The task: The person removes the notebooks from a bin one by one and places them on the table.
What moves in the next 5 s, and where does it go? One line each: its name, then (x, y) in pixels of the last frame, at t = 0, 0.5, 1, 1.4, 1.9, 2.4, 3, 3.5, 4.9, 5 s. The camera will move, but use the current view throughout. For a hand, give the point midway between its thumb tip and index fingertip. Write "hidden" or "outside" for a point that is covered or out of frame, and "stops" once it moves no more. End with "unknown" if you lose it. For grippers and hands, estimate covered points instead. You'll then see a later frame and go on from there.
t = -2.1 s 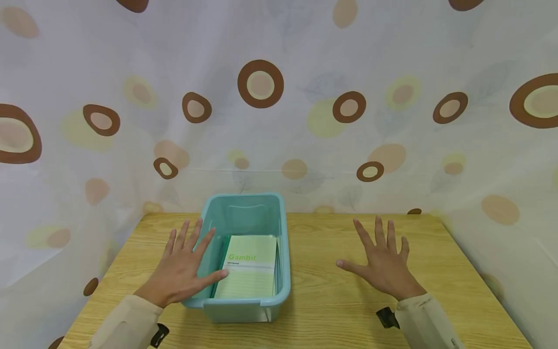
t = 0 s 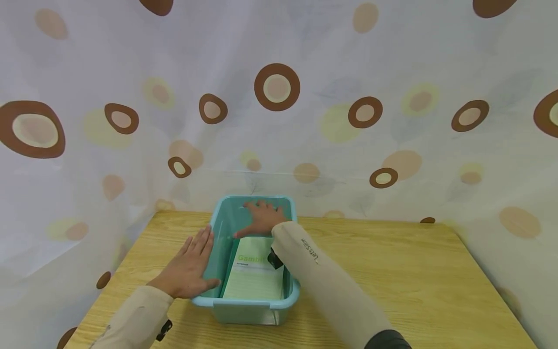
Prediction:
light green Gambit notebook: (257, 269) (257, 269) (257, 269) (255, 268) (255, 266) (255, 264) (256, 262) (257, 257) (323, 205) (328, 208)
right hand: (248, 216) (249, 232) (243, 241) (245, 244) (242, 237) (238, 234) (239, 229) (241, 215) (307, 159) (312, 162)

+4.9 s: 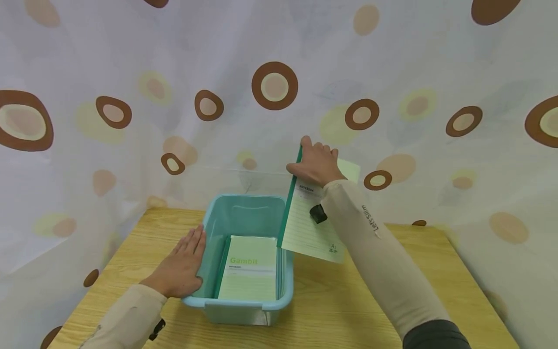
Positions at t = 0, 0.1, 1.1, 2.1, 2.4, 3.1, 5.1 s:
light green Gambit notebook: (319, 207) (324, 209) (329, 253) (328, 259) stops
right hand: (304, 159) (308, 163) (310, 215) (306, 227) (304, 227) (304, 202) (238, 247)

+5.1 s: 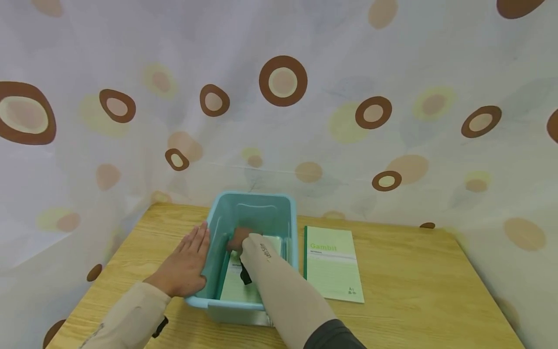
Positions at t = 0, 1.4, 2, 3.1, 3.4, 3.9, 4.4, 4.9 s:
light green Gambit notebook: (253, 268) (253, 268) (253, 267) (254, 265) (255, 263) (254, 249) (264, 209) (341, 193)
right hand: (242, 245) (237, 234) (235, 231) (237, 228) (238, 225) (238, 203) (244, 163) (315, 142)

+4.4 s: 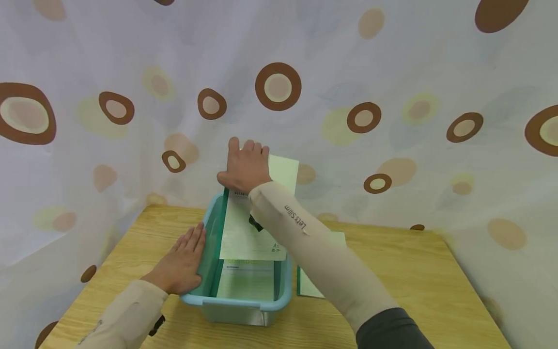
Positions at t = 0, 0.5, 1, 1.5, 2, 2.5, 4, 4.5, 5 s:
light green Gambit notebook: (259, 207) (330, 191) (384, 229) (388, 253) (385, 261) (384, 266) stops
right hand: (240, 164) (308, 144) (361, 189) (362, 217) (357, 225) (355, 230) (311, 202) (255, 207) (244, 218)

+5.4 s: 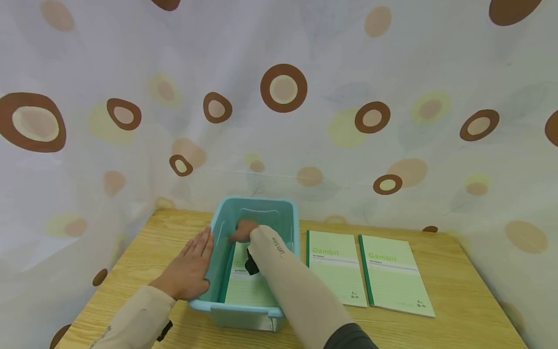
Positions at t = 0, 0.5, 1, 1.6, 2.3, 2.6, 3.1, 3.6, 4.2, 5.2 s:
light green Gambit notebook: (254, 271) (254, 271) (254, 273) (253, 273) (254, 271) (254, 269) (252, 265) (252, 258) (257, 228) (353, 262)

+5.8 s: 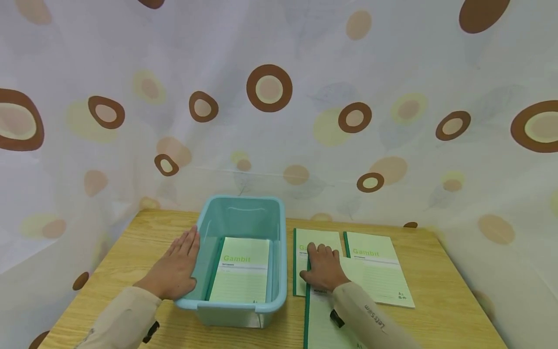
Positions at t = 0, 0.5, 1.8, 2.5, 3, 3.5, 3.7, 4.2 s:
light green Gambit notebook: (338, 310) (327, 314) stops
right hand: (312, 261) (303, 268) (308, 245) (248, 213) (232, 232) unknown

